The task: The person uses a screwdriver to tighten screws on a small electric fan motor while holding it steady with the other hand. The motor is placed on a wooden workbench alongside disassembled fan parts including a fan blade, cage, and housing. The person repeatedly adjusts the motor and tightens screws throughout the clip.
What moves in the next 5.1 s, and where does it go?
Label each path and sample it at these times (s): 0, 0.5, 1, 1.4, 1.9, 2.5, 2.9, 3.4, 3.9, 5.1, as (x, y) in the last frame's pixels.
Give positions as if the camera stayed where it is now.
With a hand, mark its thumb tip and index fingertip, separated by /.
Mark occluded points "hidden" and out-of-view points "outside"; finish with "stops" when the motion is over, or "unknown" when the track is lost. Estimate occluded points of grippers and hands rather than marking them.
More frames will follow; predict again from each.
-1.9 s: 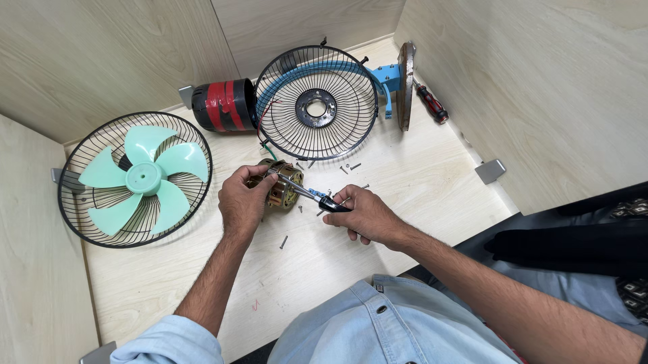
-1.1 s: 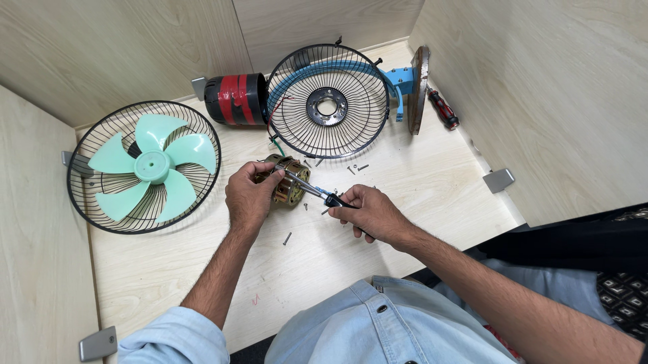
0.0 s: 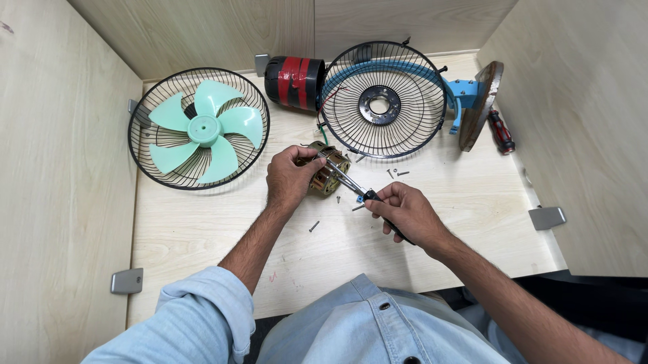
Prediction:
small metal fan motor: (326, 168) (326, 170) (326, 169) (327, 168) (328, 168) (328, 167) (329, 163) (331, 163) (332, 161) (337, 159)
left hand: (321, 161)/(316, 156) (322, 163)/(316, 159) (323, 162)/(317, 159) (326, 161)/(316, 156) (326, 160)/(317, 153) (323, 161)/(321, 153) (340, 182)/(314, 147) (338, 179)/(320, 149) (341, 175)/(322, 147) (342, 175)/(328, 144)
right hand: (370, 204)/(376, 206) (367, 208)/(377, 208) (368, 208)/(375, 212) (370, 204)/(374, 211) (373, 203)/(380, 208) (371, 193)/(374, 212) (369, 195)/(379, 215) (367, 194)/(370, 215) (366, 194)/(369, 216) (370, 186)/(371, 216)

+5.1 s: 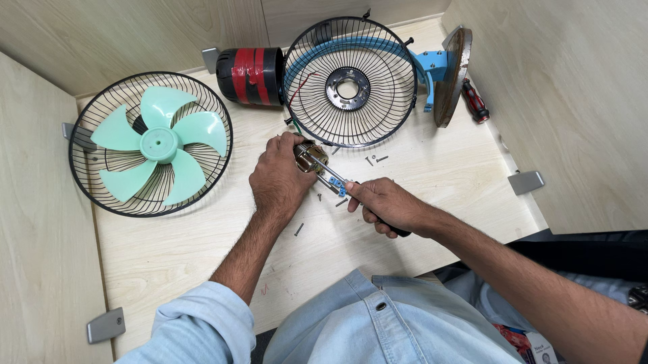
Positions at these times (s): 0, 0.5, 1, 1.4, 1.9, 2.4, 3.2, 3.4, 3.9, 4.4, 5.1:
small metal fan motor: (308, 158) (306, 157) (307, 154) (307, 153) (307, 155) (298, 156) (293, 164) (295, 162) (295, 164) (286, 186) (288, 182)
black-handled screwdriver: (354, 189) (355, 189) (356, 188) (351, 189) (352, 188) (361, 194) (367, 231) (361, 231) (354, 234) stops
left hand: (315, 174)/(295, 143) (315, 170)/(294, 139) (319, 172)/(299, 140) (318, 167)/(298, 140) (316, 168)/(298, 141) (309, 178)/(274, 135) (304, 190)/(269, 147) (305, 190)/(269, 149) (316, 188)/(272, 150) (294, 191)/(263, 178) (304, 192)/(276, 169)
right hand: (347, 184)/(353, 213) (352, 196)/(360, 209) (355, 197)/(363, 185) (352, 199)/(363, 183) (351, 194)/(352, 201) (359, 200)/(359, 207) (370, 236)/(370, 222) (363, 233)/(364, 217) (339, 192)/(339, 181) (334, 194)/(332, 192) (327, 207)/(326, 210)

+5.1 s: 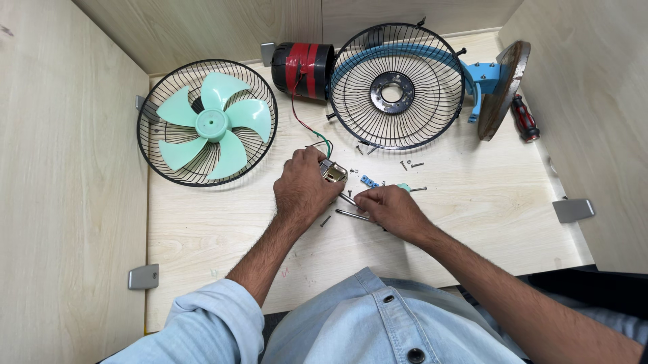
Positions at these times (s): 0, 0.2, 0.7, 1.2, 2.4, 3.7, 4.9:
mint green blade cap: (403, 188) (403, 188) (401, 189) hidden hidden hidden (422, 193)
left hand: (341, 185)/(317, 160) (340, 194)/(325, 166) (336, 200)/(327, 164) (337, 200)/(327, 163) (342, 188)/(328, 174) (341, 184)/(329, 169) (335, 187)/(327, 188)
right hand: (360, 204)/(359, 207) (375, 196)/(377, 186) (394, 194)/(395, 187) (380, 196)/(386, 194) (388, 181)/(390, 165) (408, 183)/(411, 180) (354, 176)/(362, 168)

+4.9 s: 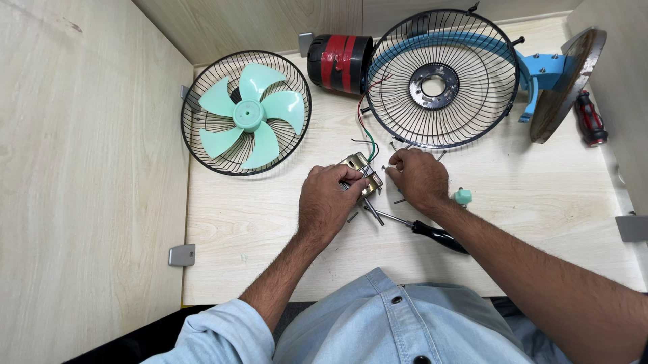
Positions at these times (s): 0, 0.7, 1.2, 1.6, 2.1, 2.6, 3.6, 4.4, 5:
long metal screw: (349, 182) (370, 171) (374, 175) (373, 172) (373, 173) (375, 171) (365, 184) (363, 169) (362, 174)
left hand: (367, 186)/(359, 186) (373, 179)/(366, 182) (376, 182)/(369, 185) (373, 181)/(367, 185) (379, 180)/(367, 182) (376, 178)/(370, 180) (360, 182)/(352, 191) (355, 160)/(353, 160) (355, 163)/(356, 158)
right hand: (388, 173)/(397, 166) (394, 160)/(399, 162) (386, 172)/(384, 180) (385, 167)/(380, 171) (387, 161)/(383, 161) (388, 156)/(385, 172) (371, 195)/(371, 186) (372, 182)/(375, 179) (370, 183)/(370, 179)

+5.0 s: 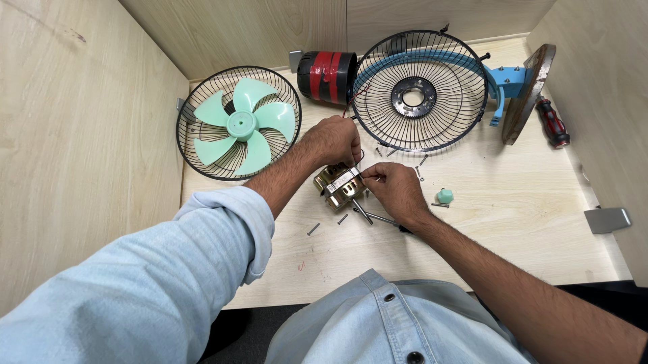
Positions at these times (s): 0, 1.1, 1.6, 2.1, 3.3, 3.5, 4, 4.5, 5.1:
black-handled screwdriver: (399, 225) (399, 225) (399, 225) (418, 224) (400, 204) stops
left hand: (353, 163)/(354, 159) (363, 192)/(353, 172) (361, 187)/(353, 174) (349, 169)/(343, 168) (349, 171)/(343, 165) (348, 169)/(343, 163) (347, 170)/(340, 154) (348, 170)/(339, 164) (346, 169)/(338, 166)
right hand: (367, 182)/(367, 179) (362, 182)/(364, 189) (401, 207)/(402, 203) (419, 236)/(422, 227) (401, 211)/(400, 223) (399, 214)/(404, 212) (399, 215)/(405, 213) (405, 205)/(405, 218) (405, 203)/(407, 218)

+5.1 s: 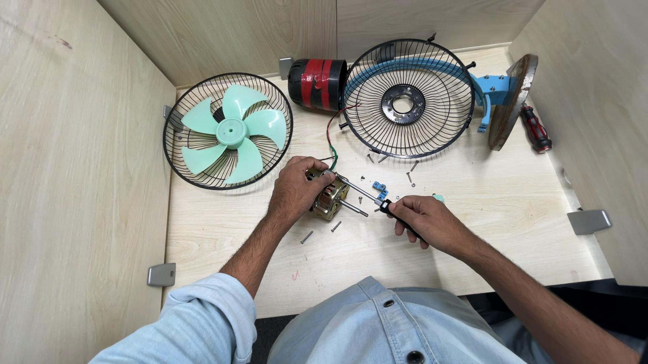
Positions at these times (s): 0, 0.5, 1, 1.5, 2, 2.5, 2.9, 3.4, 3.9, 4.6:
right hand: (392, 209)/(395, 224) (389, 216)/(399, 211) (388, 218)/(400, 211) (392, 217)/(401, 207) (390, 215)/(401, 212) (391, 207)/(399, 223) (395, 203)/(401, 221) (394, 205)/(399, 220) (389, 222)/(396, 225) (393, 222)/(398, 214)

